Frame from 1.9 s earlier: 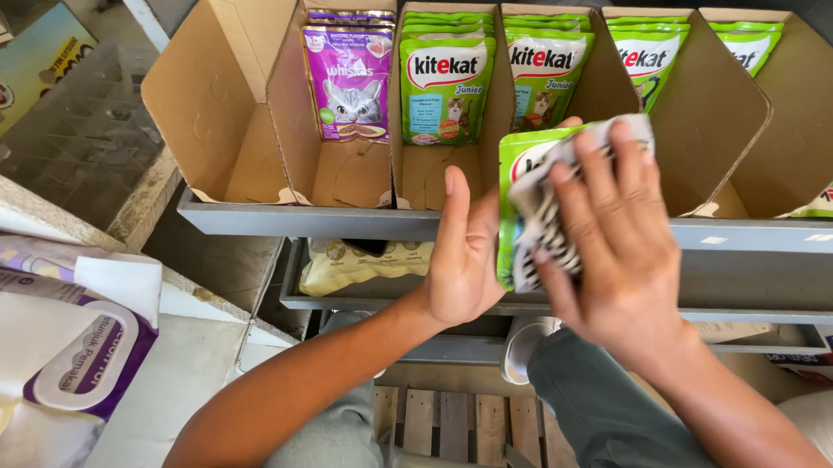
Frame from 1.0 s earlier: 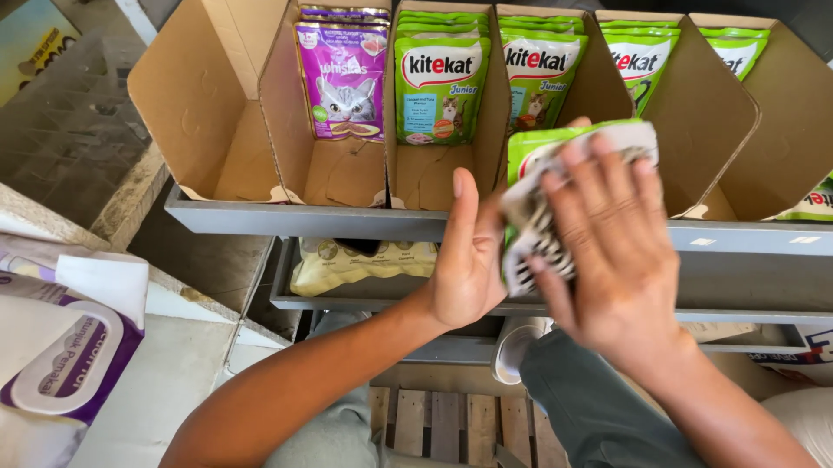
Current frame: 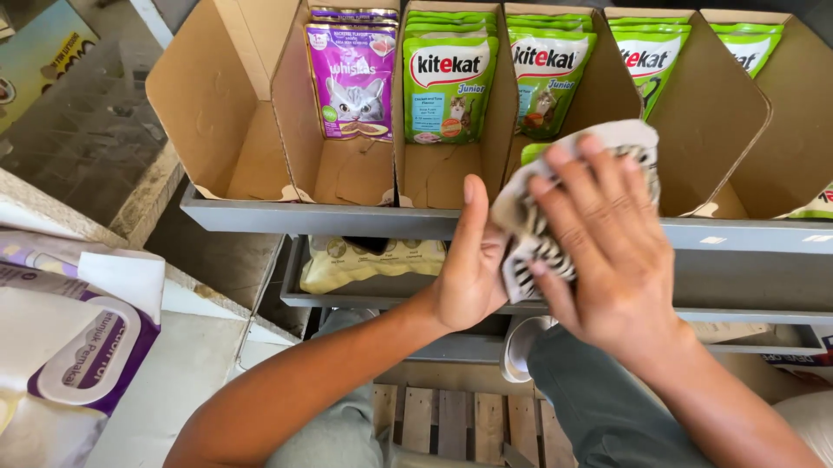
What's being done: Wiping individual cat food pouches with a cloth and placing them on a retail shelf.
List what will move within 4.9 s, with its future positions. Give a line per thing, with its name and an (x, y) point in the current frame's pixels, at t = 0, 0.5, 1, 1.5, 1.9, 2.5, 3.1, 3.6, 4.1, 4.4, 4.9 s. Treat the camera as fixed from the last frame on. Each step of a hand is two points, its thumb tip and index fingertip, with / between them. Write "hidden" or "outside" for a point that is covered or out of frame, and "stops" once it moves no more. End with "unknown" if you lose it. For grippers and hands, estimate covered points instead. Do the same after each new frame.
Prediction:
green Kitekat Junior cat food pouch: (566, 212) (566, 193) (568, 208) (573, 206) (575, 216) (569, 214) (562, 212) (537, 195) (539, 205) (548, 209) (570, 190)
zebra-striped cloth: (573, 208) (583, 207) (570, 212) (600, 210) (569, 225) (577, 222) (560, 231) (584, 210) (554, 240) (562, 243) (567, 208)
left hand: (470, 183)/(572, 175) (440, 167)/(571, 147) (461, 181)/(563, 175) (456, 181)/(571, 156) (469, 191)/(562, 177) (486, 196)/(570, 194) (462, 186)/(560, 171) (433, 178)/(534, 154) (437, 179)/(537, 172) (442, 177)/(542, 168) (460, 177)/(552, 164)
right hand: (524, 254)/(539, 178) (535, 240)/(566, 164) (519, 257)/(538, 181) (544, 243)/(584, 165) (514, 276)/(526, 196) (523, 280)/(529, 203) (515, 289)/(507, 216) (538, 237)/(562, 168) (519, 284)/(513, 213) (524, 289)/(520, 215) (516, 257)/(527, 186)

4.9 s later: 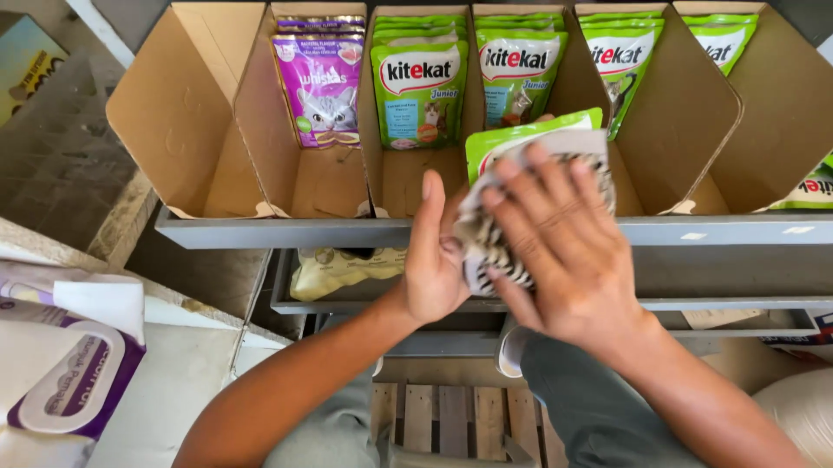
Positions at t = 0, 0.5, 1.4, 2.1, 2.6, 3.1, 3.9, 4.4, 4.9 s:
green Kitekat Junior cat food pouch: (538, 192) (514, 182) (427, 146) (433, 148) (428, 144) (428, 146) (427, 142) (444, 153) (430, 154)
zebra-striped cloth: (534, 211) (518, 212) (515, 221) (518, 227) (479, 261) (523, 233) (499, 246) (564, 215) (511, 241)
left hand: (428, 184)/(519, 167) (410, 178)/(501, 169) (371, 160)/(420, 115) (362, 155)/(432, 97) (354, 156)/(407, 112) (359, 155)/(429, 93) (355, 148)/(415, 101) (417, 156)/(460, 100) (386, 156)/(444, 113)
right hand: (487, 261)/(492, 191) (466, 262)/(472, 195) (481, 266)/(484, 201) (490, 272)/(493, 204) (459, 308)/(449, 245) (496, 262)/(503, 193) (480, 282)/(466, 221) (537, 242)/(552, 179) (484, 277)/(479, 223)

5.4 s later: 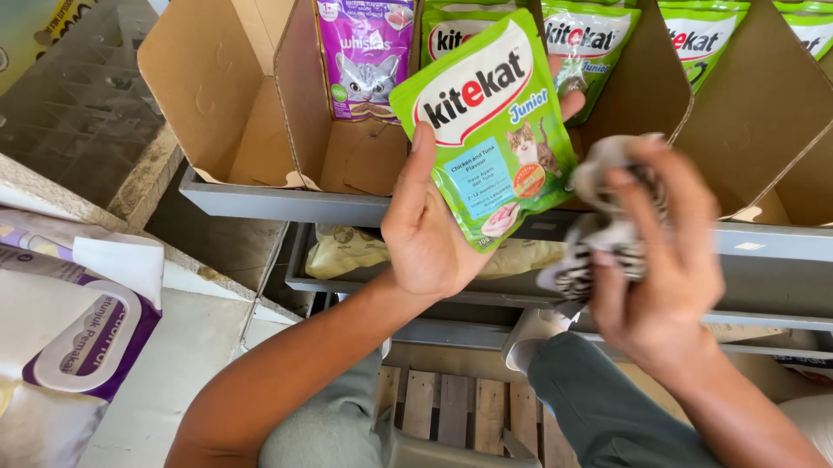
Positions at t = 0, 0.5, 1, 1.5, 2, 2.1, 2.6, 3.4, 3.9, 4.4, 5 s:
green Kitekat Junior cat food pouch: (489, 131) (499, 144) (491, 139) (475, 132) (528, 143) (555, 166) (572, 197) (590, 205) (600, 210) (591, 216) (580, 222)
zebra-striped cloth: (612, 221) (558, 222) (525, 245) (530, 240) (716, 235) (583, 228) (569, 221) (583, 218) (606, 206) (594, 211) (568, 224)
left hand: (432, 131)/(499, 63) (430, 128)/(526, 72) (414, 123)/(512, 60) (397, 122)/(481, 58) (435, 125)/(517, 98) (463, 127)/(545, 137) (484, 147)/(597, 126) (505, 182)/(601, 182) (491, 176)/(610, 179) (487, 186)/(601, 193) (479, 186)/(570, 180)
right hand: (601, 236)/(619, 173) (518, 271)/(524, 205) (500, 298)/(496, 230) (500, 297)/(496, 225) (658, 262)/(696, 217) (531, 260)/(532, 226) (502, 288)/(521, 210) (534, 252)/(546, 176) (546, 248)/(575, 171) (542, 252)/(566, 174) (508, 275)/(512, 203)

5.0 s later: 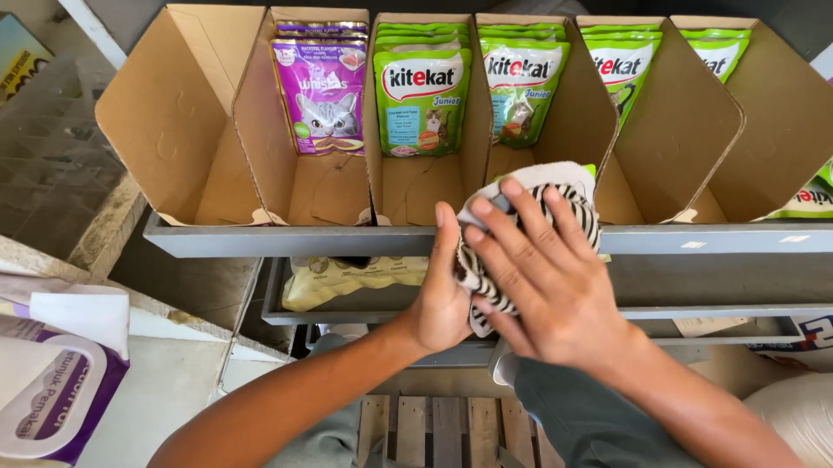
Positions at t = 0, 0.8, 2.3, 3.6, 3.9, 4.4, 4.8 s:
green Kitekat Junior cat food pouch: (536, 241) (537, 225) (447, 153) (537, 167) (492, 190) (524, 225) (505, 230)
zebra-striped cloth: (525, 243) (564, 228) (492, 262) (578, 301) (609, 287) (668, 422) outside
left hand: (441, 211)/(526, 201) (461, 201)/(541, 181) (376, 168)/(418, 126) (473, 165)/(460, 107) (523, 187)/(498, 124) (512, 201)/(563, 156) (487, 211)/(535, 189)
right hand: (474, 294)/(471, 226) (537, 242)/(560, 169) (468, 316)/(450, 254) (552, 242)/(558, 252) (537, 274)/(551, 243) (655, 383)/(679, 373) (811, 467)/(782, 452)

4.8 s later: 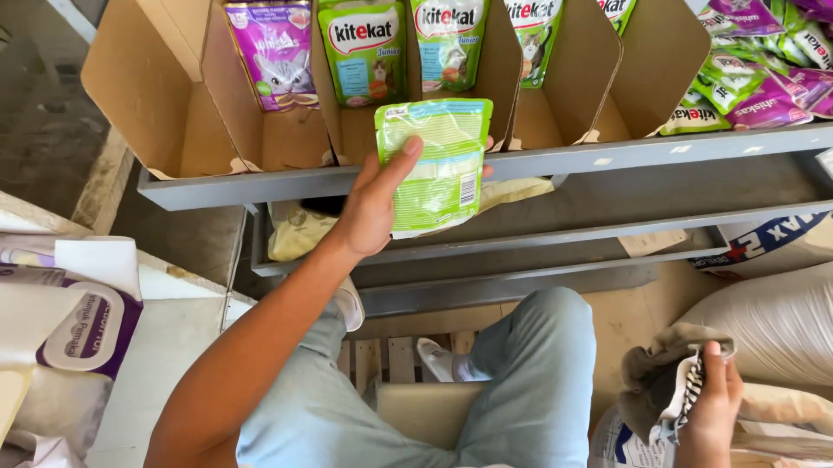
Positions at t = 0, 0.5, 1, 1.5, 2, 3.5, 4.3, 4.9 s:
green Kitekat Junior cat food pouch: (433, 166) (411, 137) (420, 156) (453, 146) (479, 149) (498, 181) (501, 199) (506, 193)
zebra-striped cloth: (670, 383) (514, 263) (571, 151) (454, 165) (469, 180) (510, 180) (528, 182) (518, 183)
left hand: (414, 150)/(456, 132) (396, 98)/(436, 99) (393, 136)/(437, 125) (401, 147)/(439, 132) (400, 152)/(466, 137) (441, 170)/(492, 149) (451, 180)/(509, 163) (441, 181)/(506, 164)
right hand: (717, 350)/(698, 344) (614, 252)/(596, 210) (523, 227)/(586, 169) (422, 212)/(453, 153) (429, 224)/(453, 159) (486, 214)/(493, 166) (503, 211)/(514, 162) (490, 209)/(506, 157)

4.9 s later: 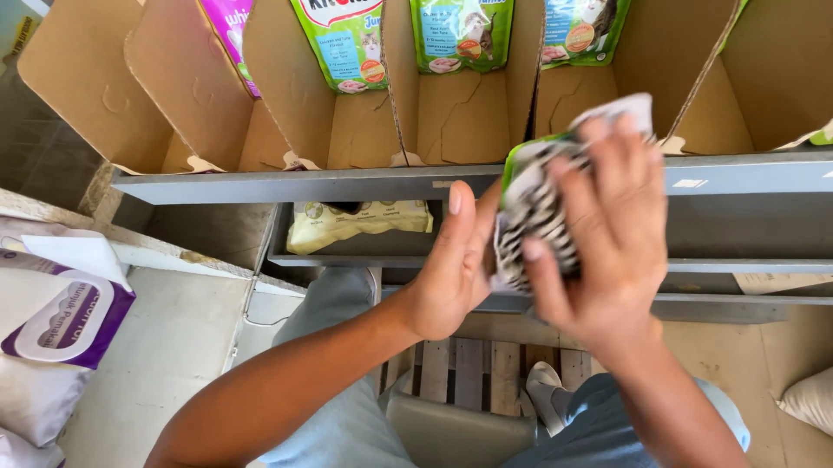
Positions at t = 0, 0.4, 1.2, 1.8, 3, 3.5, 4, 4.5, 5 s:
green Kitekat Junior cat food pouch: (553, 208) (479, 119) (469, 115) (553, 182) (644, 121) (551, 171) (554, 148) (618, 127) outside
zebra-striped cloth: (570, 198) (523, 211) (546, 217) (531, 215) (652, 210) (586, 250) (654, 230) (669, 233) (545, 226)
left hand: (455, 189)/(562, 162) (427, 147)/(466, 127) (408, 129)/(461, 88) (451, 185)/(551, 169) (515, 185)/(516, 67) (506, 200)/(528, 148) (492, 184)/(527, 116) (580, 67)/(551, 65) outside
right hand: (525, 232)/(557, 158) (491, 264)/(488, 205) (505, 260)/(520, 199) (494, 272)/(493, 216) (638, 179)/(641, 157) (523, 291)/(594, 185) (616, 219)/(638, 181) (633, 210)/(669, 168) (550, 258)/(548, 154)

